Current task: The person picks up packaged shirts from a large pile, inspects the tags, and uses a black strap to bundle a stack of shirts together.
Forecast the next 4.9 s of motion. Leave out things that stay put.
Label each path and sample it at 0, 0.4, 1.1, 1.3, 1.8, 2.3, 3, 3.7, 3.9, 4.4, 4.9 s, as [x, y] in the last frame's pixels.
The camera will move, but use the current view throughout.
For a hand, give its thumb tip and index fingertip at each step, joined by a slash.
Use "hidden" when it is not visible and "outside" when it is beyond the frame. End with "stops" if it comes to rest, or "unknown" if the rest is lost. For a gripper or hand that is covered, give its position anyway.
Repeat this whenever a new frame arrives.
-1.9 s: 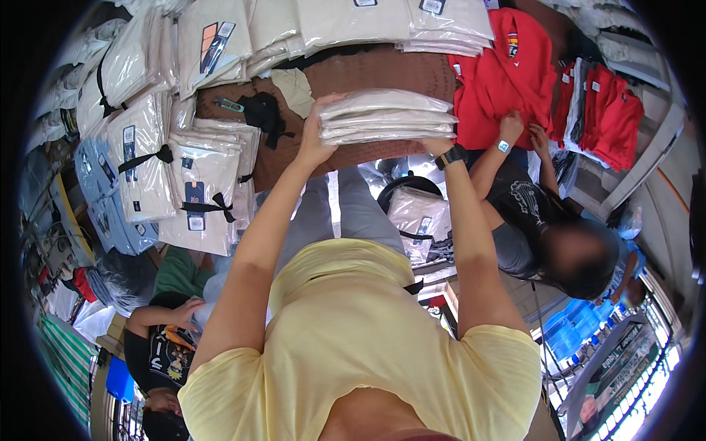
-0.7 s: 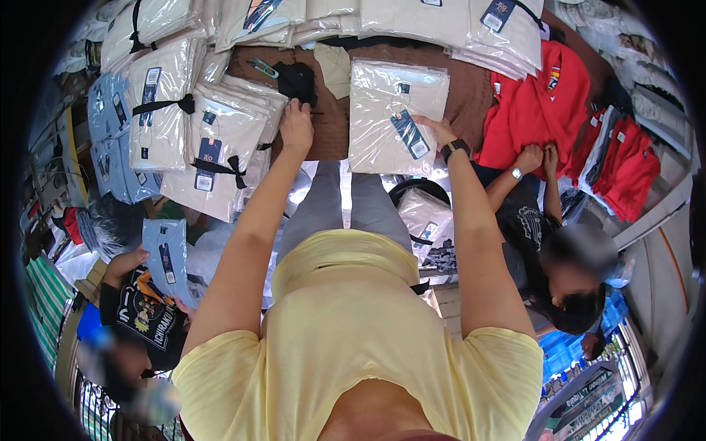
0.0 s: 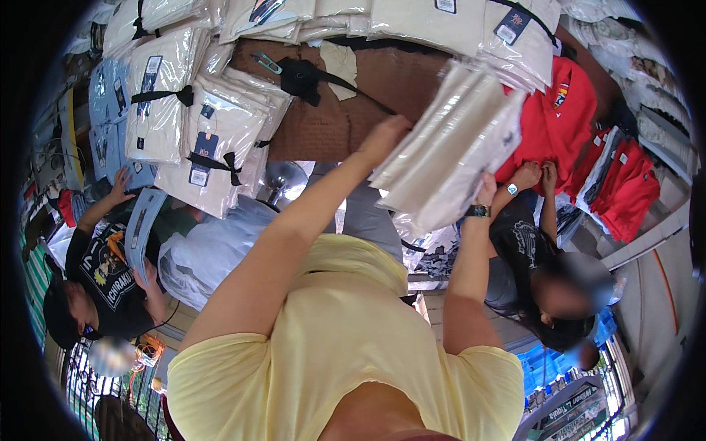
stack of plastic-wrapped cream shirts: [449, 149] [405, 122] [368, 105] [367, 105] [418, 114] stops
black fabric strap with roll: [320, 78] [315, 81] [302, 77] [299, 80] [322, 91] [312, 84] [314, 93] [339, 104] [342, 105] [360, 94] [346, 100]
left hand: [409, 138]/[411, 128] [340, 85]/[367, 97] [343, 98]/[331, 87] [346, 100]/[329, 87] [401, 110]/[374, 89] [350, 95]/[349, 91] [358, 98]/[357, 87] [378, 161]/[393, 120] [377, 159]/[391, 119] [348, 92]/[343, 88] [325, 92]/[317, 82]
right hand: [480, 170]/[469, 161] [435, 142]/[423, 137] [422, 117]/[425, 113] [445, 132]/[448, 129] [464, 145]/[464, 144] [464, 152]/[467, 152] [470, 157]/[474, 154] [468, 155]/[472, 154] [469, 158]/[473, 157] [500, 155]/[504, 153] [447, 127]/[451, 122]

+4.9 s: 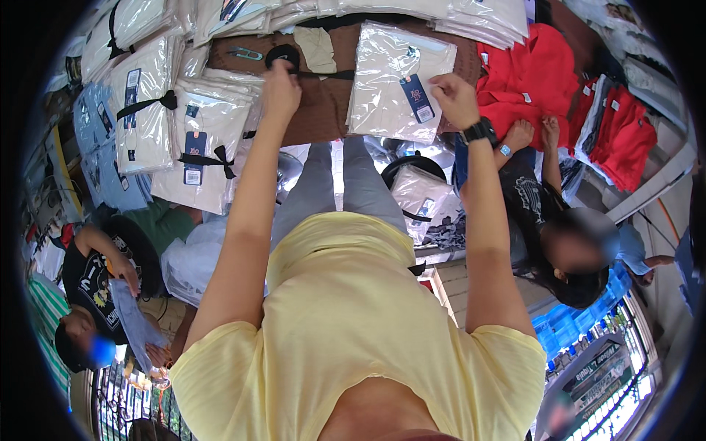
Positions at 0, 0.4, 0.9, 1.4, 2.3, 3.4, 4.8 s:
black fabric strap with roll: [325, 75] [321, 73] [322, 72] [321, 74] [330, 78] [332, 89] [348, 83]
left hand: [305, 75]/[296, 67] [362, 99]/[350, 98] [369, 98]/[350, 91] [345, 76]/[337, 86] [356, 82]/[356, 75] [352, 77]/[351, 77] [351, 77]/[346, 79]
right hand: [432, 89]/[436, 85] [439, 94]/[443, 88] [481, 107]/[483, 107] [390, 84]/[388, 76] [367, 81]/[362, 77] [356, 82]/[352, 64] [426, 73]/[431, 76]

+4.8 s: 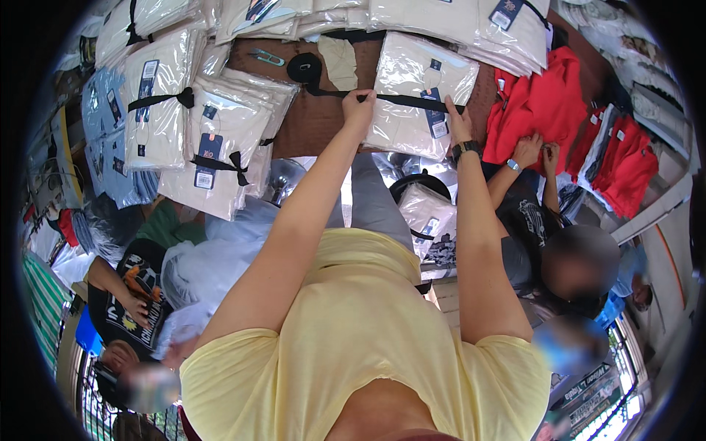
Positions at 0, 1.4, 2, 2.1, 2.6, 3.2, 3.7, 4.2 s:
black fabric strap with roll: [370, 97] [356, 105] [354, 89] [354, 87] [362, 80] [369, 79] stops
left hand: [373, 92]/[369, 93] [362, 100]/[358, 103] [363, 99]/[359, 98] [357, 97]/[352, 97] [367, 92]/[363, 92] [367, 88]/[363, 87] [375, 92]/[370, 87] [377, 94]/[374, 97]
right hand: [448, 97]/[451, 99] [361, 95]/[354, 92] [366, 87]/[357, 83] [369, 88]/[360, 82] [371, 84]/[369, 78] [377, 85]/[378, 78] stops

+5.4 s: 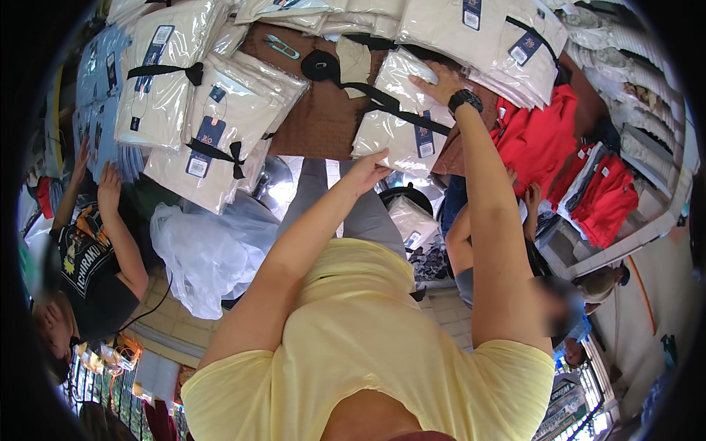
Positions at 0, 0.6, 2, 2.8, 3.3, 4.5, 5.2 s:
stack of plastic-wrapped cream shirts: [406, 112] [414, 112] [414, 112] [414, 112] [421, 107] [414, 111] [411, 112]
black fabric strap with roll: [383, 101] [378, 105] [380, 97] [377, 104] [383, 99] [372, 116] [371, 125]
left hand: [385, 147]/[389, 150] [370, 126]/[353, 116] [360, 102]/[355, 100] [365, 107]/[361, 112] [372, 107]/[366, 112] [373, 128]/[372, 135] [369, 134]/[365, 139]
right hand: [411, 79]/[427, 61] [394, 113]/[401, 99] [401, 100]/[409, 99] [391, 148]/[419, 109] [408, 160]/[408, 126] [414, 82]/[436, 57] [413, 86]/[430, 59]

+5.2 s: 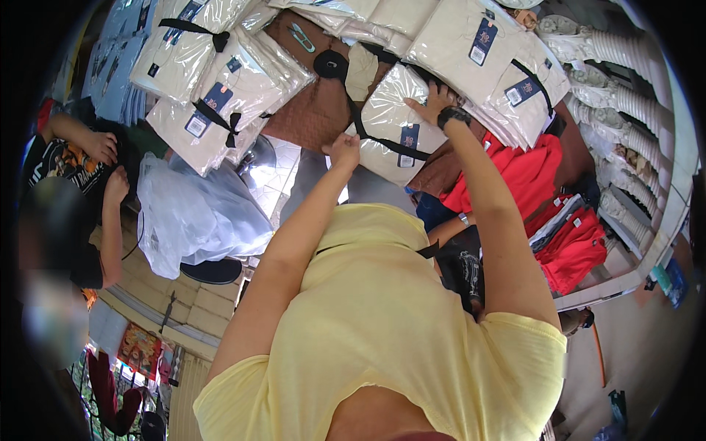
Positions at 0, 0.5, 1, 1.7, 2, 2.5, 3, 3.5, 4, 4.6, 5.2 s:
black fabric strap with roll: [361, 129] [369, 103] [370, 104] [373, 101] [381, 110] [384, 110] [379, 113] [377, 111] [378, 106] [388, 107] [383, 101]
left hand: [357, 137]/[352, 141] [365, 100]/[359, 105] [364, 101]/[360, 107] [351, 105]/[343, 108] [348, 96]/[350, 104] [370, 122]/[366, 115] [373, 119]/[372, 108] [371, 117]/[372, 109] [374, 117]/[371, 111] [372, 107]/[373, 109] [380, 110]/[376, 107]
right hand: [408, 102]/[431, 81] [412, 143]/[413, 134] [422, 137]/[425, 131] [390, 103]/[392, 105] [399, 120]/[404, 120] [395, 105]/[408, 88] [404, 91]/[417, 79] [403, 95]/[415, 82] [383, 105]/[391, 106] [395, 120]/[398, 109] [384, 104]/[391, 100]

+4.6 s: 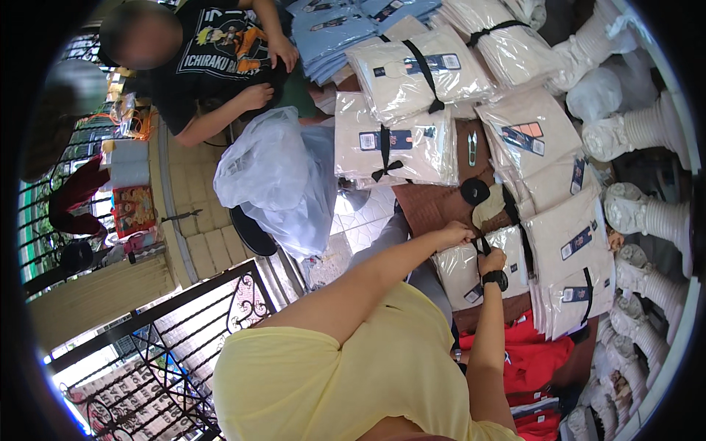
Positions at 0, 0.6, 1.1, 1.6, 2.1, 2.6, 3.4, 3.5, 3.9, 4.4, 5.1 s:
black fabric strap with roll: [482, 244] [484, 237] [483, 240] [480, 234] [479, 227] [477, 238] [479, 227] stops
left hand: [473, 235]/[472, 237] [475, 241]/[475, 236] [473, 236]/[474, 232] [473, 239]/[471, 229] [473, 238]/[472, 234] [472, 232]/[473, 228] [481, 235]/[478, 234] [479, 233]/[477, 233] [473, 234]/[474, 229] [475, 233]/[480, 223] [474, 238]/[474, 234]
right hand: [480, 256]/[487, 250] [484, 240]/[490, 241] [483, 246]/[486, 247] [482, 242]/[486, 244] [480, 237]/[482, 239] [486, 252]/[487, 255] [487, 221]/[490, 220] [483, 230]/[488, 225] [478, 241]/[479, 236] [480, 240]/[481, 235] [483, 242]/[489, 236]

